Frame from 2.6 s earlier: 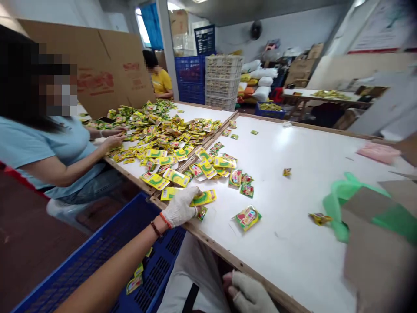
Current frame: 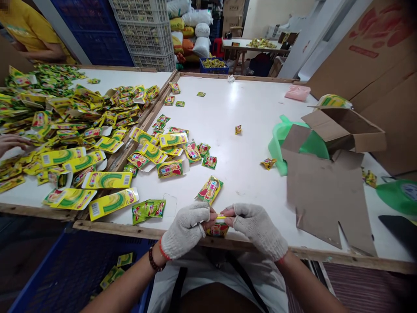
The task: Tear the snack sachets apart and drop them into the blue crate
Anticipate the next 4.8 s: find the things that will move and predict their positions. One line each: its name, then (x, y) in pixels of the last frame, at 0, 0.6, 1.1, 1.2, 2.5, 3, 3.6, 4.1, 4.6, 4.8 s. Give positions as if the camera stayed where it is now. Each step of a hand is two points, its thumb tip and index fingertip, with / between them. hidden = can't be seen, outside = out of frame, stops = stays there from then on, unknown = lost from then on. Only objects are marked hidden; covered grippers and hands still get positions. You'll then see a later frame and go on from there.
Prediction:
yellow-green snack packet: (218, 227) (220, 223) (214, 211) (215, 214) (223, 216) (221, 222) (216, 224) (216, 222) (214, 221) (214, 217)
left hand: (215, 221)/(219, 225) (216, 225)/(218, 217) (217, 220)/(211, 192) (219, 225)/(211, 194) (210, 223)/(219, 203) (219, 209)/(220, 205) (222, 203)/(226, 206) (213, 214)/(217, 211) (213, 215)/(211, 205) (214, 211)/(212, 200)
right hand: (226, 218)/(222, 216) (231, 227)/(224, 216) (232, 215)/(223, 213) (231, 217)/(220, 210) (226, 213)/(223, 216) (231, 211)/(225, 202) (225, 217)/(228, 202) (225, 216)/(223, 211) (224, 216)/(220, 210) (224, 211)/(224, 202)

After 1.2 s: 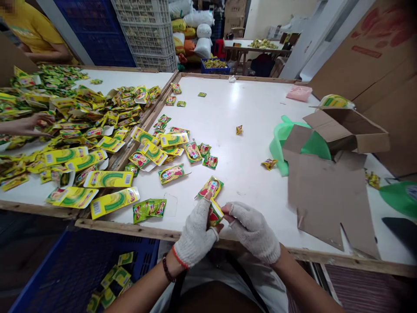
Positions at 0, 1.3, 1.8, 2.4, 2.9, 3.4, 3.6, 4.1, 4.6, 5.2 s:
yellow-green snack packet: (215, 214) (224, 217) (221, 222) (216, 224) (216, 222) (214, 221) (214, 217) hidden hidden hidden
yellow-green snack packet: (210, 188) (210, 188) (210, 188) (210, 188) (210, 188) (210, 188) (210, 188) (206, 190) (218, 213) (214, 222)
left hand: (219, 225)/(211, 194) (210, 223)/(219, 204) (219, 209)/(220, 205) (222, 203)/(226, 206) (213, 214)/(217, 211) (213, 216)/(211, 205) (214, 211)/(212, 200) (165, 220)/(168, 210) (215, 207)/(207, 194) (213, 205)/(214, 205)
right hand: (231, 218)/(220, 211) (226, 213)/(223, 216) (231, 212)/(225, 203) (225, 217)/(228, 202) (225, 217)/(223, 211) (224, 216)/(221, 210) (224, 211)/(224, 202) (215, 193)/(204, 181) (228, 213)/(227, 200) (223, 208)/(215, 206)

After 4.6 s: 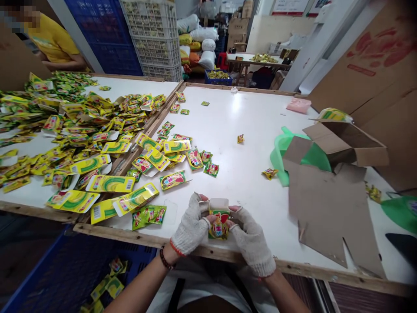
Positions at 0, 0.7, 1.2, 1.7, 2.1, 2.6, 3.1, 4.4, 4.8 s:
yellow-green snack packet: (219, 223) (214, 233) (213, 235) (130, 279) hidden hidden hidden hidden hidden
yellow-green snack packet: (173, 180) (173, 180) (173, 180) (176, 178) (212, 210) (215, 231) (214, 233) (208, 221) hidden
yellow-green snack packet: (136, 199) (136, 199) (136, 199) (136, 199) (136, 199) (136, 199) (136, 199) (126, 201) (180, 224)
left hand: (215, 216)/(208, 203) (214, 214)/(215, 214) (213, 224)/(217, 227) (176, 188)/(178, 176) (214, 215)/(208, 196) (212, 219)/(217, 214) (213, 216)/(214, 220) (170, 206)/(172, 190) (185, 213)/(178, 220)
right hand: (229, 223)/(228, 209) (224, 218)/(216, 215) (225, 229)/(216, 221) (180, 248)/(176, 229) (218, 206)/(225, 199) (227, 218)/(223, 216) (224, 217)/(218, 216) (217, 221)/(214, 216) (200, 228)/(188, 216)

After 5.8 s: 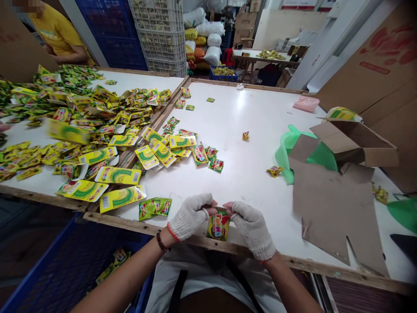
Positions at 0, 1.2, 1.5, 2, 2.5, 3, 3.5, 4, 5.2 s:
yellow-green snack packet: (219, 225) (93, 304) hidden hidden hidden hidden hidden hidden hidden
yellow-green snack packet: hidden (153, 144) (180, 170) (221, 220) (220, 224) (220, 226) (220, 226) (215, 224) hidden
yellow-green snack packet: (123, 198) (123, 198) (123, 198) (123, 198) (123, 198) (123, 198) (123, 198) (123, 198) (217, 219)
left hand: (216, 209)/(217, 205) (152, 167)/(163, 154) (183, 181)/(180, 167) (217, 211)/(217, 203) (217, 207)/(218, 209) (217, 213)/(218, 221) (215, 219)/(215, 211) (213, 218)/(213, 206) (213, 213)/(212, 203)
right hand: (230, 211)/(224, 205) (189, 245)/(181, 230) (210, 212)/(208, 199) (229, 213)/(229, 203) (231, 210)/(225, 208) (232, 216)/(225, 212) (231, 220)/(226, 213) (224, 218)/(219, 212) (230, 217)/(230, 206)

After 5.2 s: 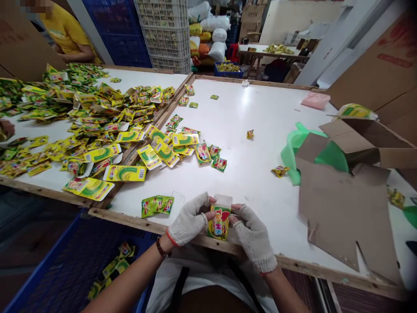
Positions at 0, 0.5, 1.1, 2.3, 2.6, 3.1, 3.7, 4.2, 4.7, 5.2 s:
yellow-green snack packet: hidden hidden (214, 186) (228, 204) (224, 222) (222, 226) (222, 227) (216, 210) hidden hidden
yellow-green snack packet: (124, 173) (124, 173) (124, 173) (124, 173) (124, 173) (124, 173) (124, 173) (124, 173) (186, 197) (221, 216)
left hand: (215, 213)/(214, 203) (216, 209)/(218, 204) (218, 206)/(217, 210) (225, 211)/(218, 190) (222, 212)/(216, 203) (221, 210)/(222, 199) (221, 212)/(221, 215) (180, 198)/(189, 182) (181, 205)/(178, 197) (219, 213)/(211, 199)
right hand: (232, 217)/(233, 207) (231, 216)/(228, 210) (229, 207)/(224, 207) (234, 208)/(228, 197) (236, 211)/(239, 202) (234, 214)/(231, 203) (233, 213)/(228, 213) (223, 213)/(221, 211) (209, 218)/(198, 206) (229, 217)/(230, 205)

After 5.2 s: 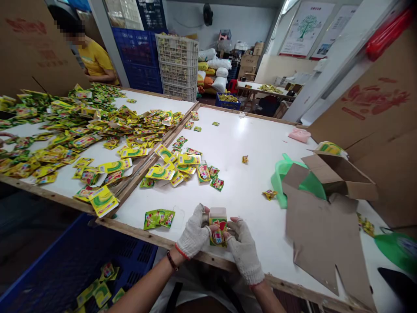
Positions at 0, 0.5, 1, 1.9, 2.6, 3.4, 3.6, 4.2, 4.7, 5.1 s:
yellow-green snack packet: (218, 230) (217, 239) (215, 237) (78, 297) hidden hidden hidden hidden hidden hidden
yellow-green snack packet: (104, 201) (104, 201) (104, 201) (104, 202) (210, 225) (209, 237) (209, 237) (209, 238) (180, 245) hidden
yellow-green snack packet: hidden hidden hidden hidden hidden hidden hidden hidden (166, 168) (182, 177)
left hand: (216, 228)/(209, 215) (216, 224)/(214, 225) (215, 221)/(215, 224) (104, 186)/(91, 177) (200, 222)/(193, 206) (208, 227)/(209, 225) (207, 222)/(207, 211) (206, 222)/(208, 225) (171, 191)/(178, 178) (180, 185)/(182, 177)
right hand: (224, 232)/(226, 221) (227, 226)/(222, 223) (224, 224)/(219, 223) (174, 250)/(174, 234) (208, 227)/(207, 219) (221, 232)/(218, 224) (219, 224)/(216, 217) (218, 225)/(213, 224) (199, 230)/(195, 224) (207, 225)/(206, 216)

